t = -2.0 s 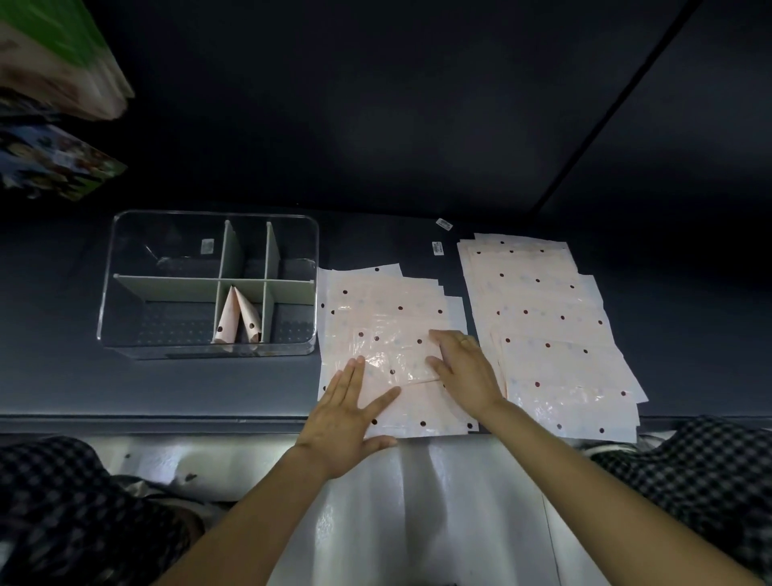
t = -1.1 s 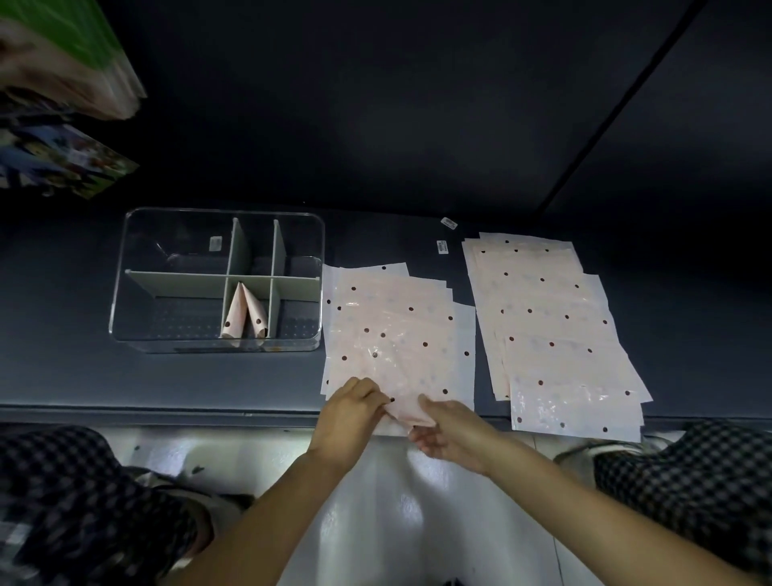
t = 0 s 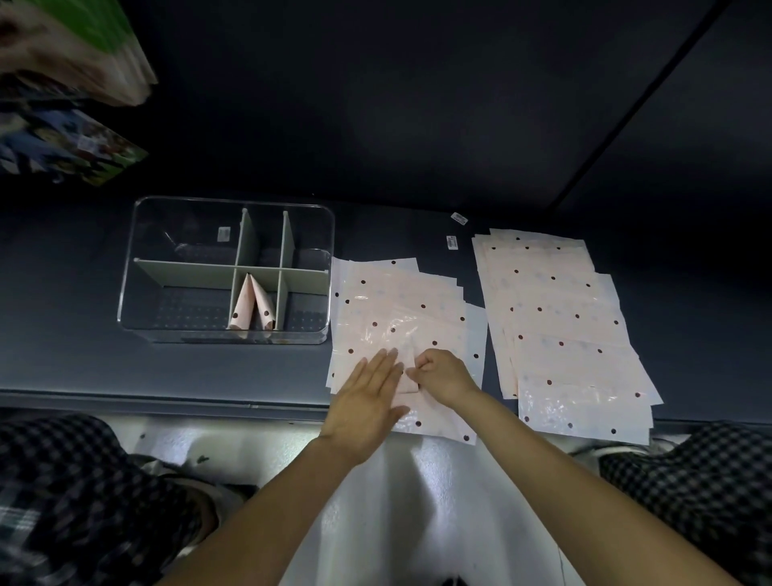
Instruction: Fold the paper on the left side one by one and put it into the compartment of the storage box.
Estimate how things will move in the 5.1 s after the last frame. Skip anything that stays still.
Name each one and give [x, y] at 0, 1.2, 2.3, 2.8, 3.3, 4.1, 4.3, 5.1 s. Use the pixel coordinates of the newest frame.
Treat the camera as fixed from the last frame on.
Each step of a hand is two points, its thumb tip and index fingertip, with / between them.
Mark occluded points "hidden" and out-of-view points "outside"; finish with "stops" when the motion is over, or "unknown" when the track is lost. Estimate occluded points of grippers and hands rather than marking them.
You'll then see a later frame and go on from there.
pink polka-dot paper bag: [407, 366] [396, 366] [323, 308] [273, 285] [251, 298] [258, 298] [257, 290] [266, 300]
pink polka-dot paper bag: hidden hidden [397, 375] [397, 375] [397, 375] [397, 375] [397, 375] [433, 362]
left hand: [409, 400]/[402, 355] [403, 435]/[407, 387] [276, 297]/[275, 294] [251, 308]/[248, 307] [232, 304]/[240, 299] [254, 316]/[254, 305] [276, 322]/[276, 310] [400, 350]/[404, 356]
right hand: [406, 367]/[415, 373] [385, 356]/[391, 337] [349, 299]/[343, 304] [292, 276]/[284, 284] [257, 298]/[260, 305] [427, 460]/[429, 395] [455, 439]/[442, 413] [461, 342]/[462, 353]

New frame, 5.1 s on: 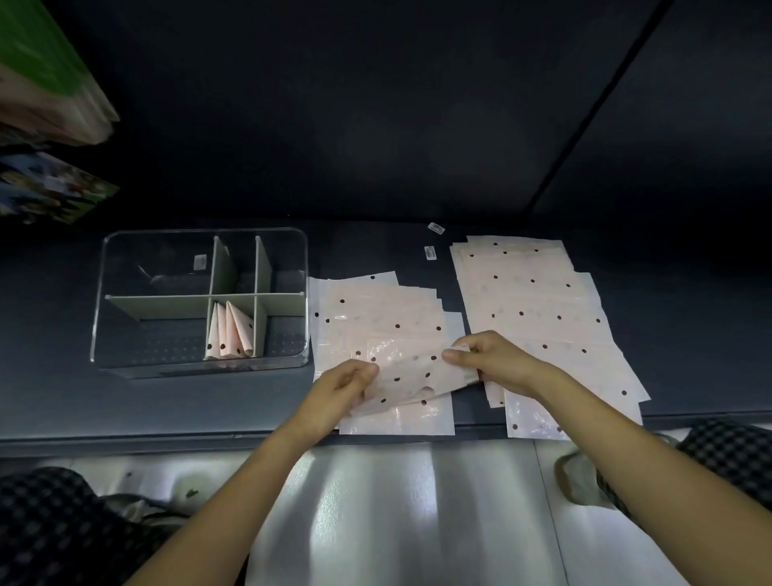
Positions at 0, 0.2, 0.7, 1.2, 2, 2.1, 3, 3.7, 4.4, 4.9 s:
pink polka-dot paper bag: [413, 378] [416, 383] [424, 347] [419, 348] [415, 356] [416, 355] [401, 382] [405, 370] [393, 367] [393, 367]
left hand: [379, 369]/[384, 374] [380, 377]/[380, 384] [385, 387]/[366, 343] [412, 428]/[393, 367] [410, 415]/[399, 367] [410, 414]/[398, 368] [351, 390]/[359, 383] [411, 415]/[394, 358] [390, 426]/[392, 380] [378, 429]/[387, 383]
right hand: [441, 355]/[443, 366] [450, 363]/[437, 375] [458, 317]/[454, 322] [452, 315]/[449, 320] [450, 397]/[462, 357] [452, 386]/[456, 351] [433, 390]/[427, 376] [427, 359]/[446, 366] [370, 402]/[371, 363] [421, 354]/[419, 334]

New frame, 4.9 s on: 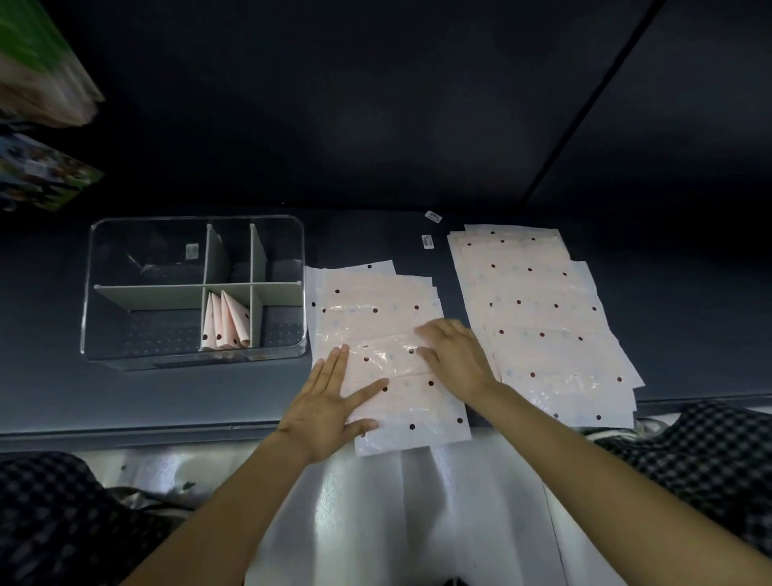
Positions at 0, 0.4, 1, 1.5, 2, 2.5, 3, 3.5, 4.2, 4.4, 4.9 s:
pink polka-dot paper bag: [392, 356] [392, 361] [399, 394] [394, 384] [394, 368] [389, 369] [395, 371] [391, 371] [389, 368] [390, 371] [346, 359]
left hand: [378, 418]/[386, 372] [377, 413]/[384, 373] [376, 438]/[382, 405] [375, 422]/[378, 410] [370, 383]/[373, 388] [373, 378]/[373, 391] [406, 402]/[392, 352] [401, 437]/[403, 376] [400, 446]/[395, 386] [396, 435]/[394, 388] [334, 340]/[334, 343]
right hand: [420, 343]/[418, 323] [416, 348]/[420, 342] [404, 411]/[405, 412] [403, 424]/[389, 389] [400, 372]/[420, 386] [394, 354]/[422, 370] [394, 349]/[416, 368] [391, 338]/[388, 349] [373, 353]/[376, 335] [376, 354]/[379, 347] [356, 343]/[360, 321]

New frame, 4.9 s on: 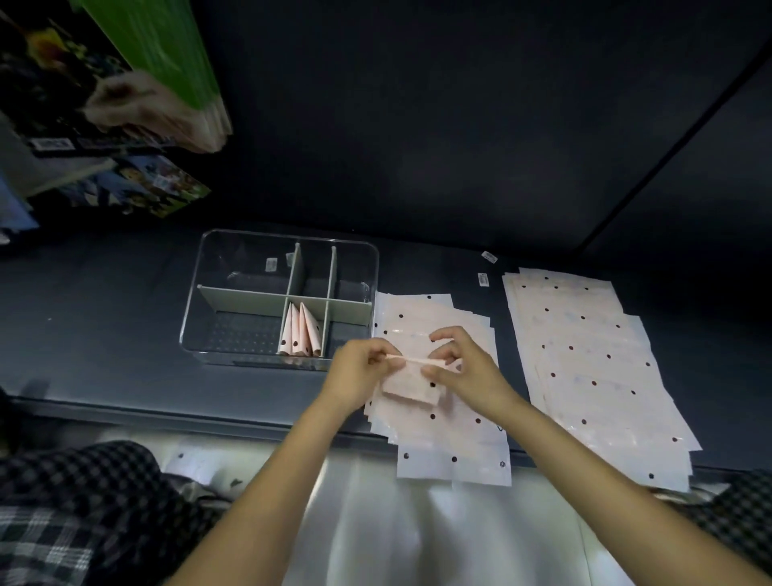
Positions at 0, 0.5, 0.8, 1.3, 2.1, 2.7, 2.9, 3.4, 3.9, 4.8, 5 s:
pink polka-dot paper bag: [413, 379] [352, 324] [317, 316] [307, 318] [315, 330] stops
pink polka-dot paper bag: [449, 423] [449, 423] [449, 423] [449, 423] [449, 423] [464, 403] [462, 381] [451, 379] [451, 381] [448, 383] [449, 400]
left hand: [402, 360]/[402, 363] [318, 323]/[311, 324] [293, 331]/[288, 335] [295, 337]/[295, 333] [398, 399]/[398, 388] [421, 405]/[418, 402] [427, 385]/[427, 355] [442, 435]/[436, 385] [445, 451]/[443, 399] [435, 421]/[425, 387] [431, 415]/[428, 385]
right hand: [423, 366]/[428, 346] [374, 316]/[370, 325] [332, 304]/[333, 314] [321, 326]/[321, 334] [478, 502]/[477, 442] [505, 387]/[517, 409] [500, 353]/[492, 365] [497, 354]/[489, 362] [434, 433]/[433, 399] [502, 453]/[488, 430] [493, 413]/[477, 406]

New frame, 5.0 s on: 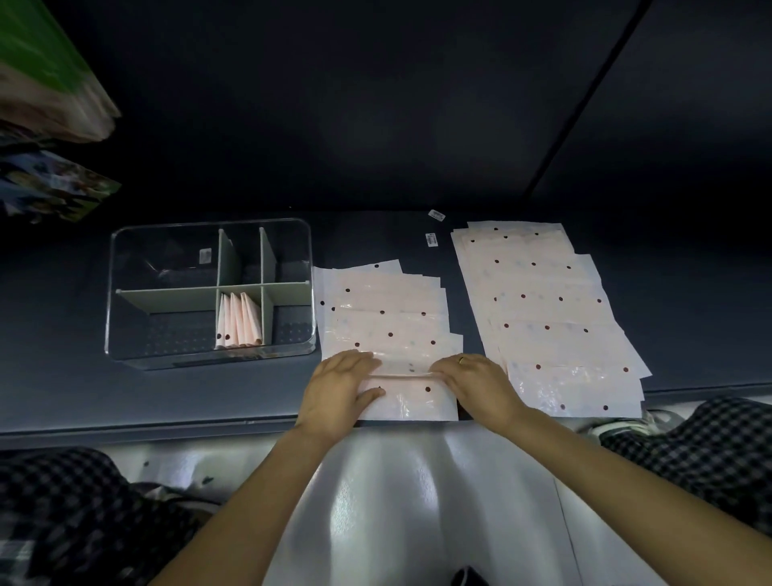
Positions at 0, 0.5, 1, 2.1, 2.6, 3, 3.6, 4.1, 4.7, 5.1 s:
pink polka-dot paper bag: [404, 366] [403, 367] [403, 357] [401, 361] [395, 352] [405, 339] [414, 368] [413, 360] [419, 379] [411, 385]
left hand: [384, 384]/[380, 355] [359, 371]/[350, 381] [394, 374]/[387, 340] [407, 417]/[403, 362] [407, 413]/[401, 362] [380, 350]/[372, 355] [418, 364]/[423, 358] [396, 359]/[399, 357] [387, 351]/[395, 353] [395, 345]/[400, 355]
right hand: [447, 372]/[432, 367] [434, 347]/[440, 356] [429, 329]/[440, 336] [425, 370]/[440, 336] [411, 354]/[419, 333] [411, 348]/[419, 352] [411, 349]/[409, 335] [424, 358]/[419, 360] [438, 355]/[430, 359] [441, 349]/[422, 344]

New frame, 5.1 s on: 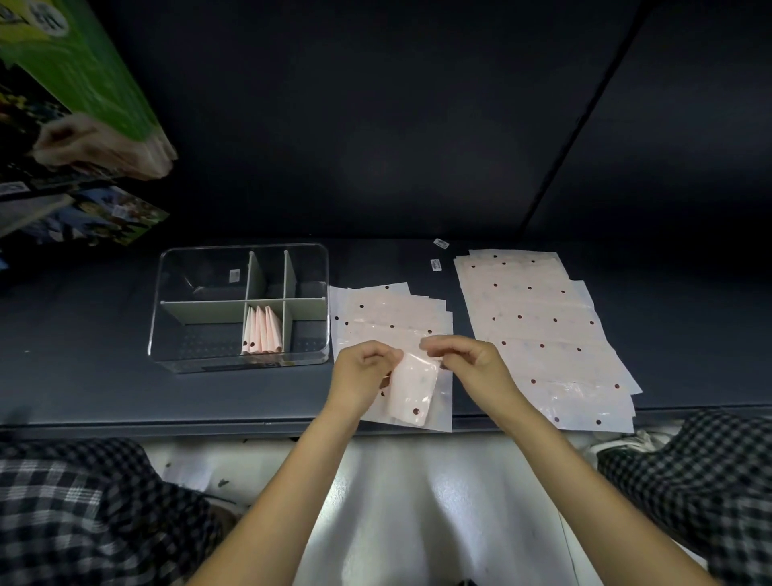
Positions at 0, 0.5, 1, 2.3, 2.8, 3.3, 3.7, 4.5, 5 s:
pink polka-dot paper bag: [274, 329] [274, 329] [274, 329] [260, 321] [266, 326] stops
pink polka-dot paper bag: [413, 388] [431, 373] [369, 330] [277, 319] [267, 314] [276, 326] stops
pink polka-dot paper bag: hidden hidden [400, 377] [400, 377] [400, 377] [400, 377] [400, 377] [407, 363] [409, 363]
left hand: [399, 351]/[403, 359] [411, 377]/[407, 374] [360, 345]/[355, 343] [257, 333]/[247, 341] [259, 331]/[247, 335] [264, 334]/[261, 330] [384, 433]/[385, 385] [382, 358]/[380, 353] [405, 395]/[395, 355]
right hand: [439, 356]/[421, 349] [441, 339]/[434, 338] [383, 322]/[380, 332] [290, 312]/[287, 315] [272, 314]/[276, 316] [321, 341]/[317, 341] [426, 436]/[423, 412] [431, 347]/[429, 354] [433, 324]/[430, 333]

